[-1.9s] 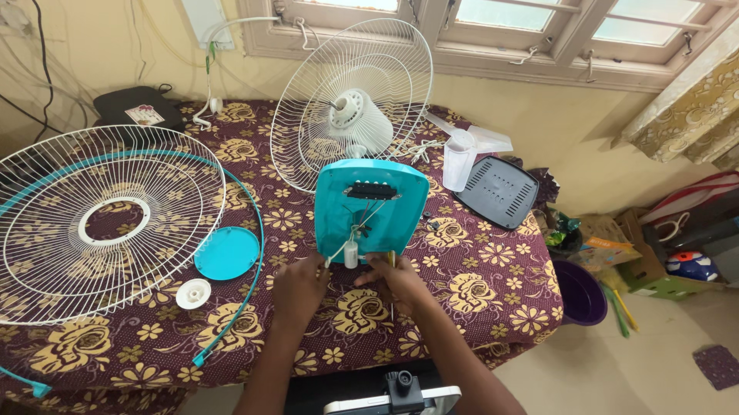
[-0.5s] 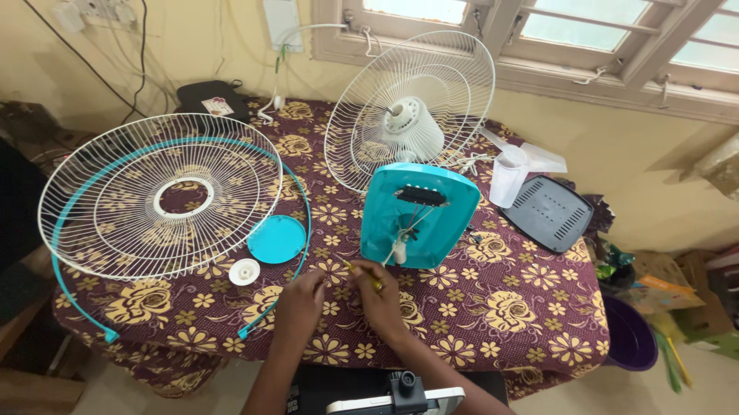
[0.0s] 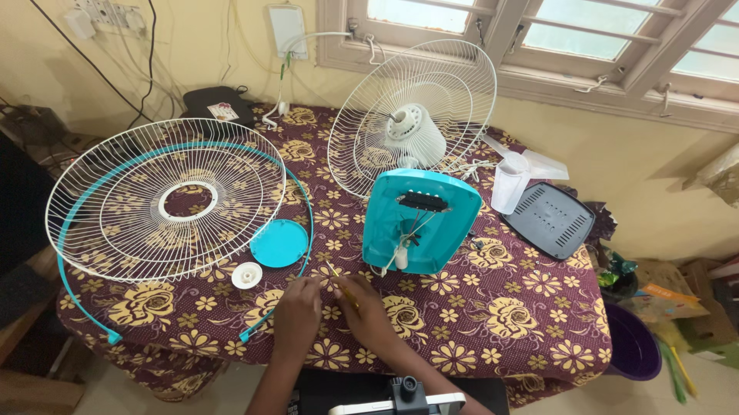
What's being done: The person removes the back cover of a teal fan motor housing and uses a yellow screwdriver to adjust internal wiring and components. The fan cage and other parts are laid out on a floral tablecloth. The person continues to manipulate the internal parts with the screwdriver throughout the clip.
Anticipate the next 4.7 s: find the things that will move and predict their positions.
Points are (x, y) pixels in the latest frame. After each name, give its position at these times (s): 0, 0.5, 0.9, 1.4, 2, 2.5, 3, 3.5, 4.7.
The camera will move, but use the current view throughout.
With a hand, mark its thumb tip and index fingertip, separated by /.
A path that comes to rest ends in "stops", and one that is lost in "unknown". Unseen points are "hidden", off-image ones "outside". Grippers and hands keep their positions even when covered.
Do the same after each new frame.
yellow screwdriver: (343, 289) (341, 287) (339, 289) (341, 289) (342, 290) (344, 290) (341, 286) (342, 286) (399, 281)
right hand: (338, 294)/(332, 280) (337, 296)/(330, 280) (337, 298)/(329, 281) (337, 295)/(330, 281) (336, 295)/(331, 283) (336, 293)/(332, 282) (337, 293)/(332, 282) (338, 292)/(333, 282) (411, 289)/(407, 277)

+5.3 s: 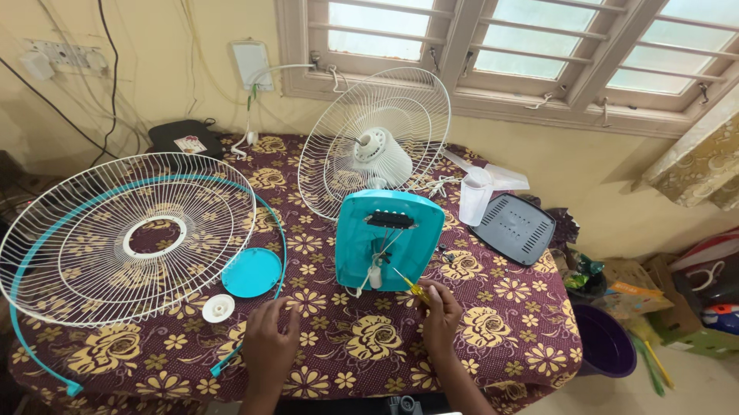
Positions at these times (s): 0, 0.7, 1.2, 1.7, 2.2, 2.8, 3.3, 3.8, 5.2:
yellow screwdriver: (415, 288) (437, 282) (444, 282) (444, 275) (441, 251) (434, 255) (431, 262) (431, 263) (425, 262)
left hand: (296, 310)/(284, 302) (399, 277)/(390, 259) (419, 255)/(413, 242) (408, 254)/(402, 232) (404, 255)/(400, 231) stops
right hand: (433, 288)/(419, 284) (451, 287)/(437, 280) (455, 290)/(446, 282) (447, 281)/(450, 276) (431, 262)/(434, 251) (426, 271)/(429, 261) (422, 266)/(429, 259) (424, 271)/(430, 263) (415, 270)/(424, 263)

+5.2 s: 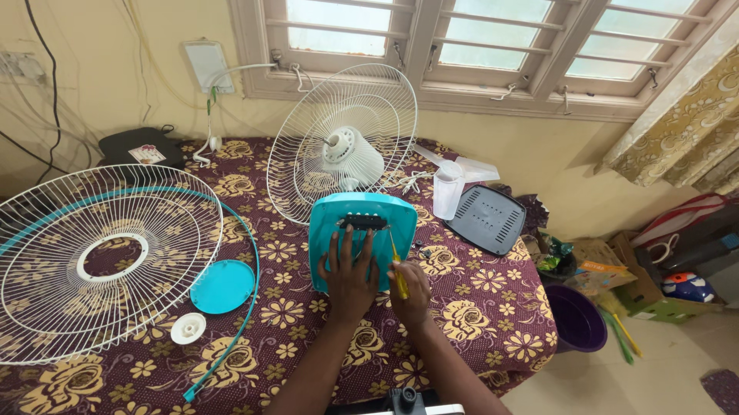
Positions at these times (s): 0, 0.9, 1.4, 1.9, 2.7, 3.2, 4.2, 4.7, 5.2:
right hand: (388, 272)/(396, 264) (397, 253)/(406, 243) (396, 254)/(402, 242) stops

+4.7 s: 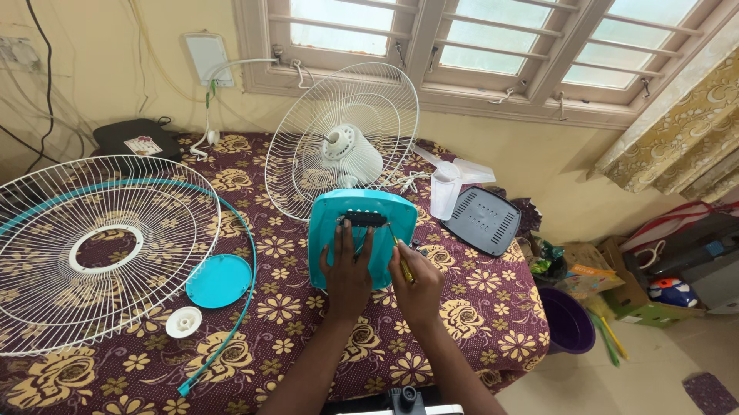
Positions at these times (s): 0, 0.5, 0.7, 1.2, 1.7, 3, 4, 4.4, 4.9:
left hand: (362, 258)/(369, 229) (361, 259)/(369, 229) (361, 259)/(369, 229) (361, 257)/(369, 229) (362, 258)/(369, 229) (360, 256)/(369, 228) (361, 258)/(368, 228) (374, 260)/(370, 231) (381, 262)/(374, 232)
right hand: (392, 252)/(398, 239) (392, 253)/(399, 240) (393, 253)/(398, 240) (393, 253)/(397, 240) (392, 254)/(396, 240) (393, 258)/(392, 244) (397, 261)/(397, 247) (408, 261)/(414, 260) (401, 258)/(410, 263)

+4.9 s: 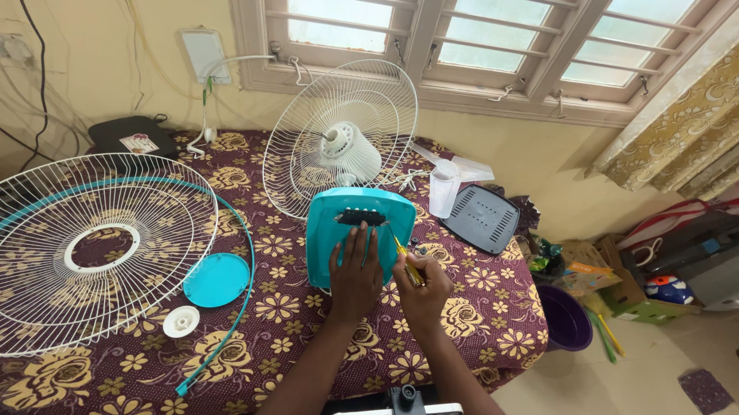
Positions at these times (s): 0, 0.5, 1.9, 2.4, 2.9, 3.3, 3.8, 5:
left hand: (379, 261)/(372, 231) (379, 262)/(380, 232) (377, 233)/(372, 218) stops
right hand: (399, 257)/(409, 262) (397, 256)/(406, 263) (398, 254)/(405, 251) (398, 254)/(405, 257) (394, 255)/(402, 256) (394, 256)/(401, 256) (391, 258)/(398, 254) (394, 266)/(394, 258)

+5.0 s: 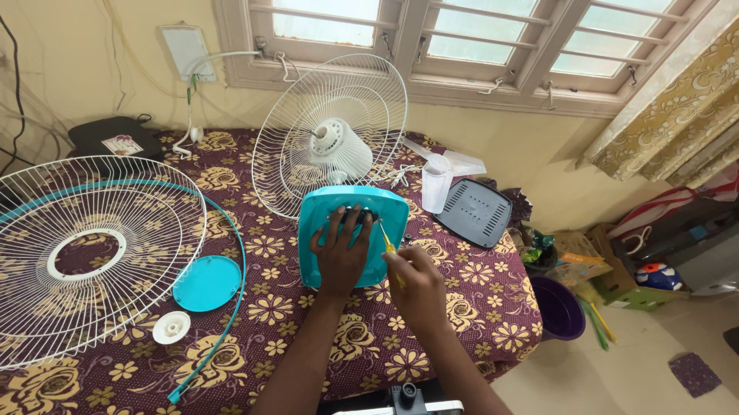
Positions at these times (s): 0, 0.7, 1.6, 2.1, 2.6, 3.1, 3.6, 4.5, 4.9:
right hand: (385, 263)/(385, 255) (394, 259)/(396, 254) (388, 254)/(391, 256) (387, 254)/(391, 256) (385, 260)/(392, 250) (393, 250)/(401, 241) (389, 252)/(394, 243) (387, 258)/(387, 245) (389, 266)/(388, 260)

